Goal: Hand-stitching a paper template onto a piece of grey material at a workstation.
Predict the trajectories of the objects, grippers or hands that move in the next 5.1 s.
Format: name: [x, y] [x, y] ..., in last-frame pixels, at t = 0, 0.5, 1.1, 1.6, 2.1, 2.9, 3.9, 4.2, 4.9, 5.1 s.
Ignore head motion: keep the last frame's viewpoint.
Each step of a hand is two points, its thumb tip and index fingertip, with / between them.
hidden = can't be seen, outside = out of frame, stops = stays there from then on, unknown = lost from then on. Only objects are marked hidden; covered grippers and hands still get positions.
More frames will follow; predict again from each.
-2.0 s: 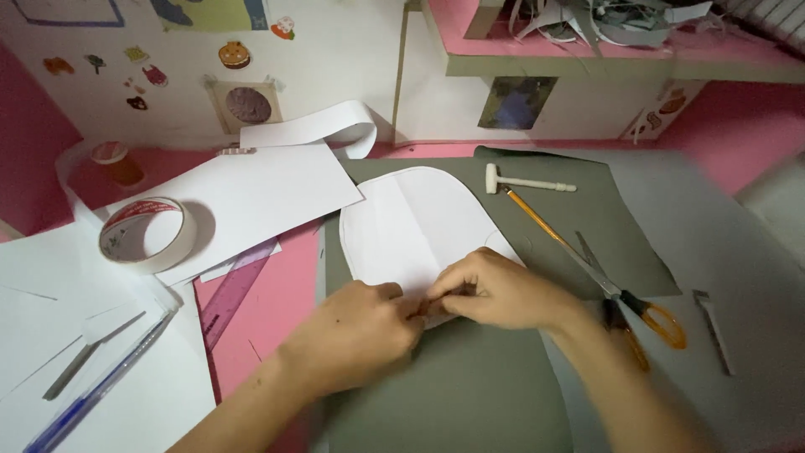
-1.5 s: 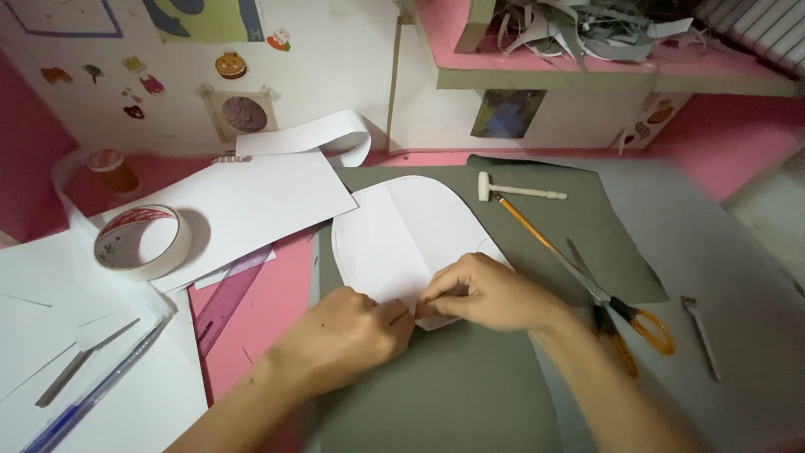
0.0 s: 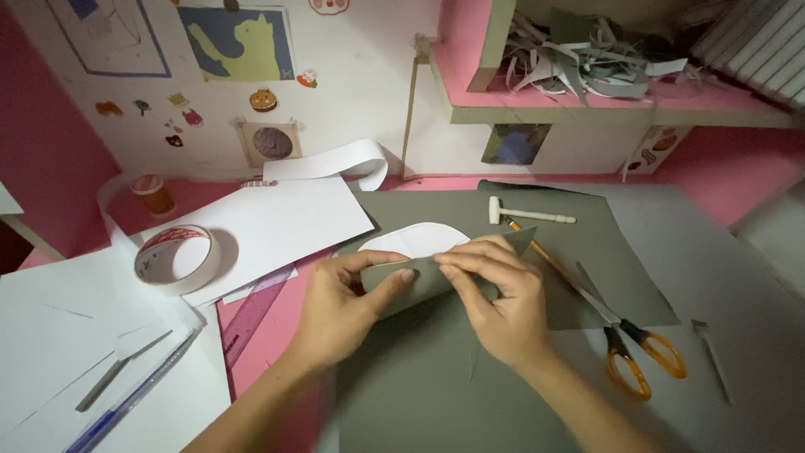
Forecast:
white paper template on grey fabric piece: [425, 259] [421, 258] [420, 259] [420, 261] [416, 252] [411, 247] [424, 270] [424, 267] [407, 262] [413, 262]
sewing needle with thread: [433, 258] [428, 257] [427, 258] [424, 267] [416, 266] [427, 285] [501, 300] [502, 291] [414, 280] [381, 275]
left hand: [401, 279]/[402, 267] [403, 278]/[404, 262] [405, 278]/[404, 260] [422, 288]/[424, 268] [388, 275]/[409, 268] [404, 305]/[410, 300] [429, 348]/[429, 344] [442, 360]/[448, 319] [436, 297]/[424, 362] [387, 251]/[343, 312]
right hand: [445, 261]/[432, 256] [443, 264]/[430, 258] [447, 262]/[433, 260] [444, 270]/[423, 268] [423, 284]/[415, 279] [443, 262]/[431, 276] [513, 307]/[505, 295] [511, 289]/[503, 293] [455, 301]/[441, 285] [464, 295]/[470, 291]

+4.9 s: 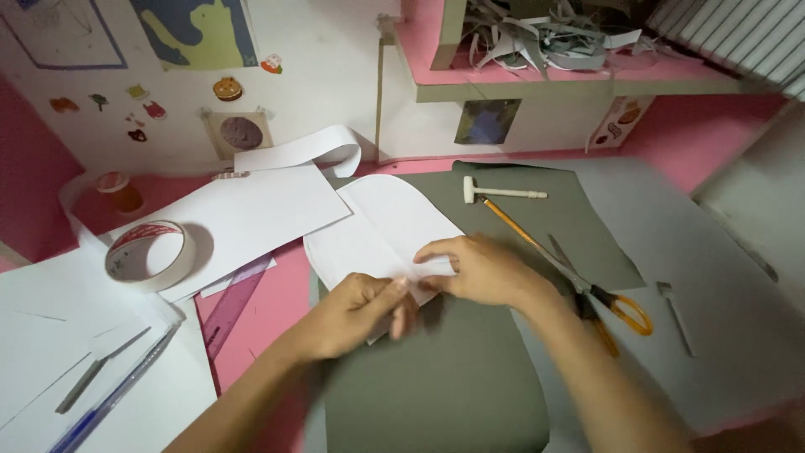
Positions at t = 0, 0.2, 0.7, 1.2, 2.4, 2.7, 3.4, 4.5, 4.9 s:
white paper template on grey fabric piece: [384, 245] [389, 244] [385, 250] [388, 246] [415, 246] stops
sewing needle with thread: [389, 260] [355, 257] hidden hidden hidden [384, 250] [397, 307] [392, 306] [389, 305]
left hand: [411, 276]/[403, 339] [359, 233]/[319, 296] [340, 280]/[333, 289] [369, 326]/[342, 346] [387, 377]/[389, 363] [374, 259]/[379, 247] [386, 325]/[386, 291] [371, 325]/[377, 295] [339, 311]/[349, 331]
right hand: [432, 280]/[418, 265] [440, 273]/[447, 270] [424, 286]/[450, 272] [426, 291]/[458, 274] [442, 302]/[465, 292] [446, 241]/[432, 237] [403, 298]/[401, 297] [403, 302]/[401, 302] [402, 301]/[402, 304]

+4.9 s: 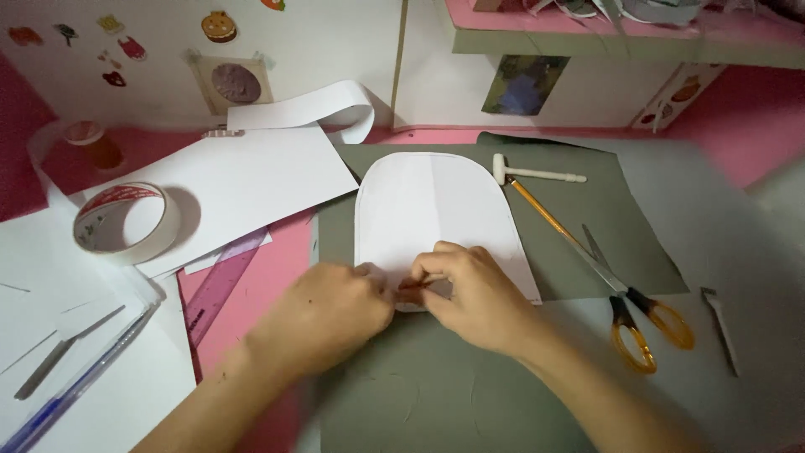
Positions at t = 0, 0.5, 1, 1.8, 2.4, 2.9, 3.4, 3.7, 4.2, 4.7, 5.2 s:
white paper template on grey fabric piece: [436, 232] [435, 229] [435, 225] [432, 226] [427, 225] [428, 214] [412, 196] [421, 202] [422, 216] [422, 204] [423, 216]
sewing needle with thread: [398, 297] [397, 295] [408, 286] [401, 292] [385, 281] [403, 258] [547, 206] [503, 213] [434, 224] [424, 235] [414, 247]
left hand: [340, 299]/[350, 322] [360, 291]/[366, 299] [382, 268]/[385, 270] [391, 279]/[394, 279] [380, 268]/[385, 265] [397, 260]/[402, 259] [338, 208]/[337, 214] [353, 219]/[350, 218] [382, 242]/[380, 243] [356, 220]/[352, 221] [392, 259]/[397, 251]
right hand: [413, 294]/[412, 297] [418, 292]/[414, 302] [414, 269]/[414, 278] [413, 275]/[406, 285] [537, 182]/[558, 165] [419, 258]/[402, 258] [626, 144]/[616, 157] [697, 151]/[699, 145] [436, 221]/[454, 249] [620, 150]/[620, 152] [458, 270]/[421, 253]

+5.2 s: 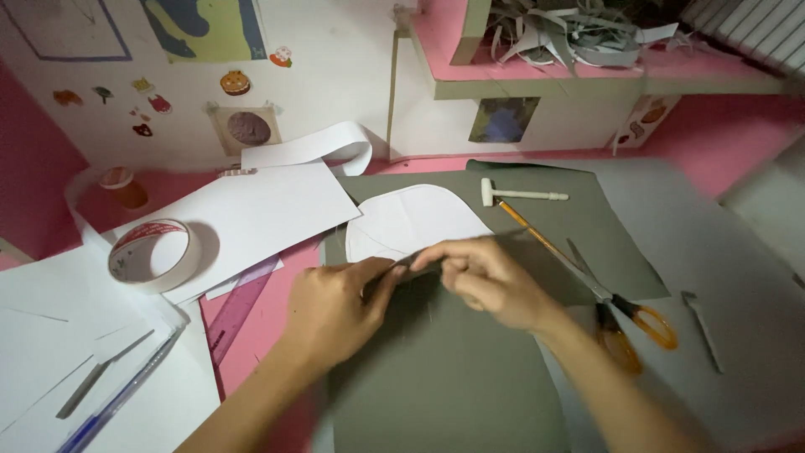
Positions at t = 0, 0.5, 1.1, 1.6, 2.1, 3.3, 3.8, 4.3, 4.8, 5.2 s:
white paper template on grey fabric piece: [418, 237] [418, 236] [411, 232] [411, 237] [415, 256] [420, 260] [426, 259] [426, 259] [438, 257] [432, 254]
sewing needle with thread: [410, 264] [419, 266] [549, 203] [499, 227] [441, 253] [413, 335] [413, 326] [414, 321] [417, 321] [416, 293]
left hand: [391, 275]/[395, 268] [393, 278]/[396, 274] [374, 265]/[376, 264] [390, 272]/[394, 270] [395, 359]/[413, 349] [396, 361]/[416, 350] [382, 340]/[383, 349] [369, 314]/[378, 353] [400, 333]/[403, 328] [394, 305]/[397, 302]
right hand: [450, 283]/[417, 269] [421, 270]/[426, 268] [553, 199]/[571, 203] [617, 184]/[619, 192] [464, 250]/[450, 237] [422, 322]/[409, 328] [441, 317]/[428, 330] [423, 327]/[413, 335] [427, 316]/[420, 326] [506, 197]/[498, 198]

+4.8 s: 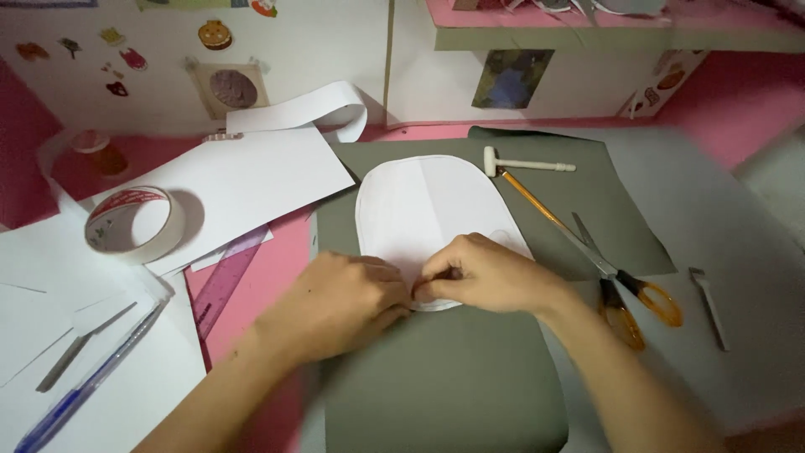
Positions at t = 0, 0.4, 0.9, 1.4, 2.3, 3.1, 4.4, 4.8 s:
white paper template on grey fabric piece: [435, 230] [429, 227] [424, 209] [417, 211] [415, 210] [417, 210] [417, 206] [428, 221]
sewing needle with thread: [413, 297] [411, 268] [410, 220] [405, 223] [403, 223] [402, 223] [408, 242] [406, 268]
left hand: [394, 309]/[397, 305] [388, 280]/[391, 278] [384, 240]/[387, 229] [385, 238]/[386, 226] [390, 232]/[390, 220] [389, 237]/[389, 226] [392, 251]/[402, 253] [391, 285]/[398, 291]
right hand: [423, 292]/[416, 302] [510, 166]/[500, 167] [423, 222]/[408, 221] [423, 224]/[408, 222] [420, 230]/[405, 225] [419, 229]/[407, 223] [415, 242]/[403, 248] [616, 173]/[637, 177]

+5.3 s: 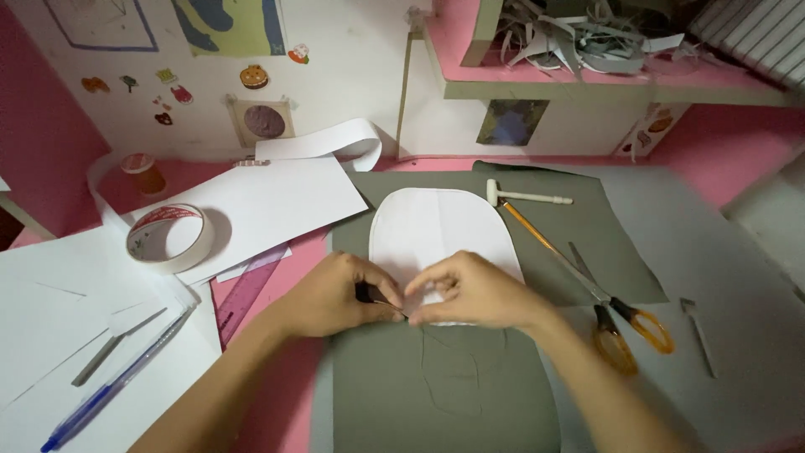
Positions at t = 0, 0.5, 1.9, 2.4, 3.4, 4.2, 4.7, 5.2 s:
sewing needle with thread: [407, 315] [562, 204] [435, 242] [401, 318] [397, 317] [398, 305] [402, 301] [401, 312]
left hand: [401, 321]/[405, 310] [390, 327]/[398, 324] [407, 320]/[406, 313] [391, 329]/[391, 307] [383, 330]/[388, 313] [362, 326]/[357, 336] [347, 316]/[363, 328] [380, 312]/[403, 305]
right hand: [414, 322]/[408, 299] [568, 207]/[570, 202] [455, 246]/[447, 229] [410, 310]/[397, 307] [406, 309]/[393, 305] [401, 312]/[390, 315] [399, 307]/[400, 321] [409, 293]/[415, 307]

